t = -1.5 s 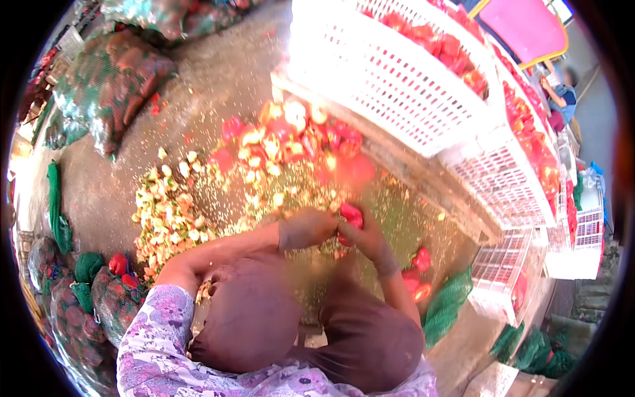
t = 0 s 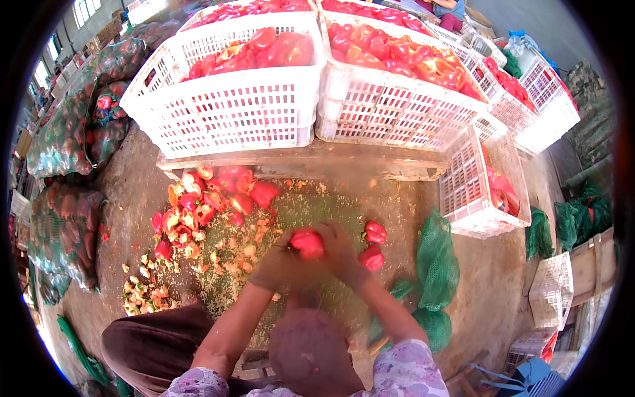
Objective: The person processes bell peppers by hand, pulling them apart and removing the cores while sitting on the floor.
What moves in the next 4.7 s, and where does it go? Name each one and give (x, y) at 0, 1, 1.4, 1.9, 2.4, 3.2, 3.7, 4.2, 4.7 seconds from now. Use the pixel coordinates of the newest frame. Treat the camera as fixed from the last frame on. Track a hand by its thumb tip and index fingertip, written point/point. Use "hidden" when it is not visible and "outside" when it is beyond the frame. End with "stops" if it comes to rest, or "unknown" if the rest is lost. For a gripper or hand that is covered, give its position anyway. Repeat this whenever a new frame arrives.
red bell pepper: (308, 243) (307, 246) (322, 240) (309, 240) (302, 242) (283, 253) (280, 238) (293, 261) hidden
left hand: (286, 228)/(309, 230) (295, 250)/(296, 238) (267, 242)/(251, 227) (293, 240)/(292, 228) (284, 243)/(287, 238) (277, 248)/(281, 239) (274, 239)/(282, 236) (286, 258)/(292, 256) (282, 258)/(290, 254)
right hand: (313, 250)/(316, 226) (306, 252)/(309, 233) (333, 232)/(318, 231) (323, 231)/(302, 232) (320, 224)/(293, 226) (283, 261)/(279, 232) (314, 228)/(327, 206) (296, 263)/(299, 248) (431, 161)/(424, 154)

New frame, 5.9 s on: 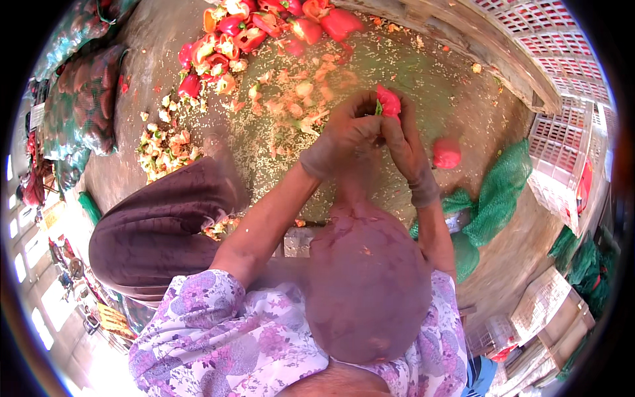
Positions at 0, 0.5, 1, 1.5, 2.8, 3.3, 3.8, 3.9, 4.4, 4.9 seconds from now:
small red bell pepper with green stem: (388, 103) (369, 104) (368, 110) (370, 108) (377, 103) (384, 101) (374, 104) (418, 82) (382, 83) (378, 96)
left hand: (390, 122)/(394, 103) (364, 101)/(375, 101) (361, 100)/(366, 110) (350, 108)/(349, 114) (322, 68)/(323, 61) (368, 119)/(364, 117) (351, 102)/(350, 92) (320, 85)/(323, 79) (319, 70)/(326, 57) (368, 90)/(360, 80)
right hand: (384, 120)/(387, 94) (365, 117)/(367, 88) (363, 115)/(359, 96) (378, 109)/(356, 102) (396, 91)/(368, 88) (395, 90)/(374, 87) (369, 100)/(375, 86) (395, 94)/(398, 74) (372, 84)/(371, 72) (372, 96)/(373, 79)

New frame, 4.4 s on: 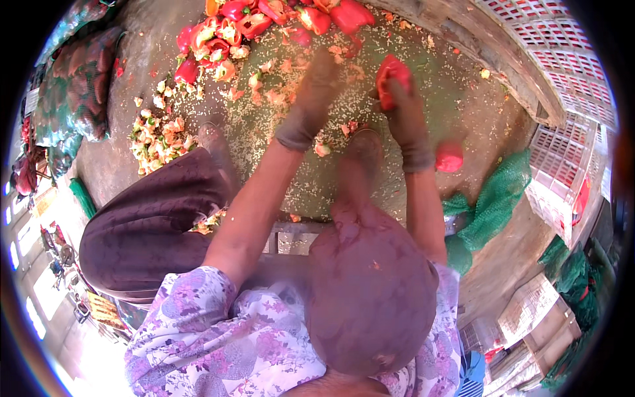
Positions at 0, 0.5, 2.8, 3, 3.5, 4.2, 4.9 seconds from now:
small red bell pepper with green stem: (393, 81) (389, 95) hidden hidden hidden hidden hidden
blocky red bell pepper: (449, 156) (449, 156) (313, 105) (306, 93) (287, 95) (270, 101) (291, 94)
left hand: (330, 64)/(337, 51) (381, 89)/(373, 78) (330, 109)/(339, 92) (308, 71)/(329, 61) (294, 73)/(312, 66) (276, 83)/(296, 74) (298, 93)/(307, 79)
right hand: (384, 83)/(383, 70) (385, 95)/(387, 77) (331, 125)/(302, 101) (324, 105)/(323, 62) (298, 95)/(306, 56) (289, 101)/(296, 58) (307, 93)/(304, 68)

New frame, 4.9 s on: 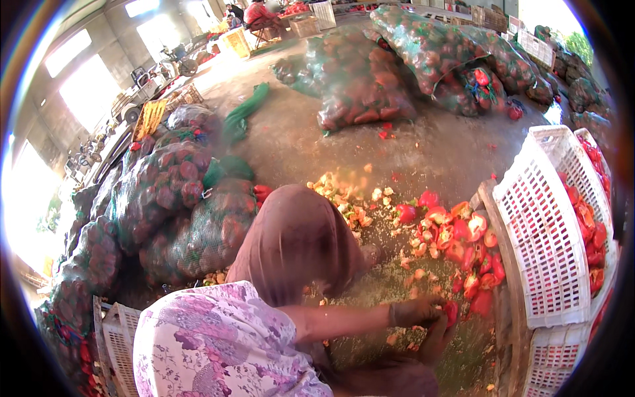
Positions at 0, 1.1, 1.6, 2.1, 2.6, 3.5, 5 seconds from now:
blocky red bell pepper: (449, 313) (451, 330) (456, 326) (458, 338) (461, 346) (472, 351) hidden
orange-red bell pepper with green stem: hidden (474, 287) (474, 287) (474, 287) (474, 287) hidden (471, 314)
left hand: (445, 312)/(449, 308) (453, 314)/(454, 326) (453, 314)/(450, 323) (445, 338)/(453, 332) (433, 307)/(435, 305) (451, 322)/(457, 314) (473, 298)/(470, 313)
right hand: (446, 316)/(455, 303) (440, 336)/(462, 318) (457, 327)/(464, 315) (469, 343)/(464, 326) (467, 348)/(469, 337) (470, 352)/(478, 339) (459, 324)/(477, 313)

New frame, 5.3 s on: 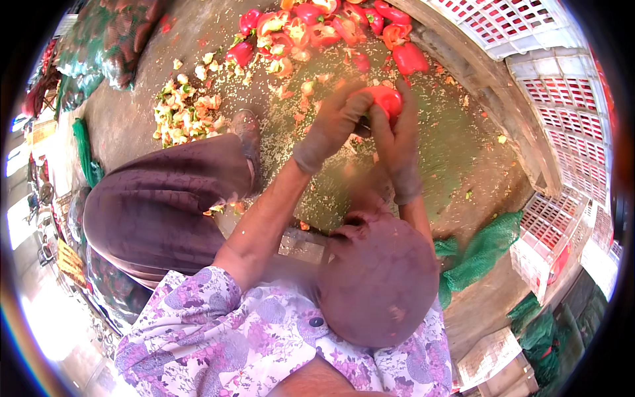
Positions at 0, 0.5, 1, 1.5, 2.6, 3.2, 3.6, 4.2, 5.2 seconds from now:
orange-red bell pepper with green stem: (383, 102) (367, 107) (387, 102) (374, 109) (385, 115) outside (187, 63) (326, 114) (330, 119)
left hand: (367, 93)/(372, 90) (358, 107)/(350, 89) (374, 113)/(375, 95) (366, 108)/(367, 103) (381, 133)/(379, 111) (228, 15)/outside (172, 96)/(207, 23) (272, 92)/(309, 71) (307, 80)/(335, 78)
right hand: (379, 109)/(398, 86) (383, 103)/(372, 96) (387, 121)/(394, 103) (380, 115)/(386, 103) (402, 120)/(397, 104) outside (148, 59)/(197, 27) (310, 128)/(362, 79) (319, 148)/(349, 99)

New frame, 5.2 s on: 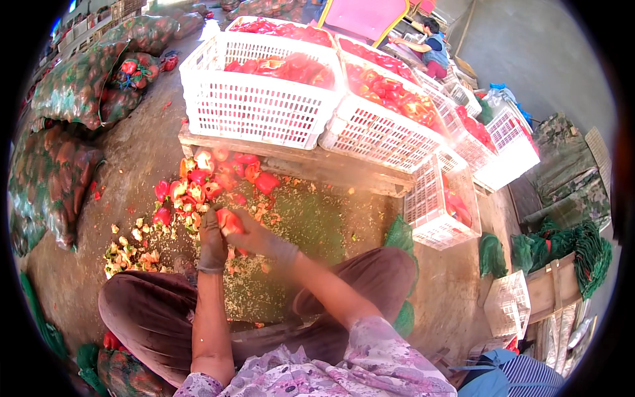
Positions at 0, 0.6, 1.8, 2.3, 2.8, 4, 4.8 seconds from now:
orange-red bell pepper with green stem: (229, 222) (245, 215) (242, 211) (246, 215) (248, 195) hidden hidden
glossy red bell pepper: hidden hidden hidden hidden hidden (217, 199) (228, 226)
left hand: (210, 209)/(222, 205) (254, 217)/(235, 204) (203, 204)/(222, 198) (229, 208)/(226, 203) (201, 212)/(213, 206) (190, 224)/(200, 220) (215, 222)/(223, 221)
right hand: (230, 235)/(233, 211) (251, 200)/(239, 209) (243, 205)/(240, 198) (247, 213)/(240, 207) (242, 192)/(245, 185) (224, 187)/(218, 194) (227, 213)/(217, 221)

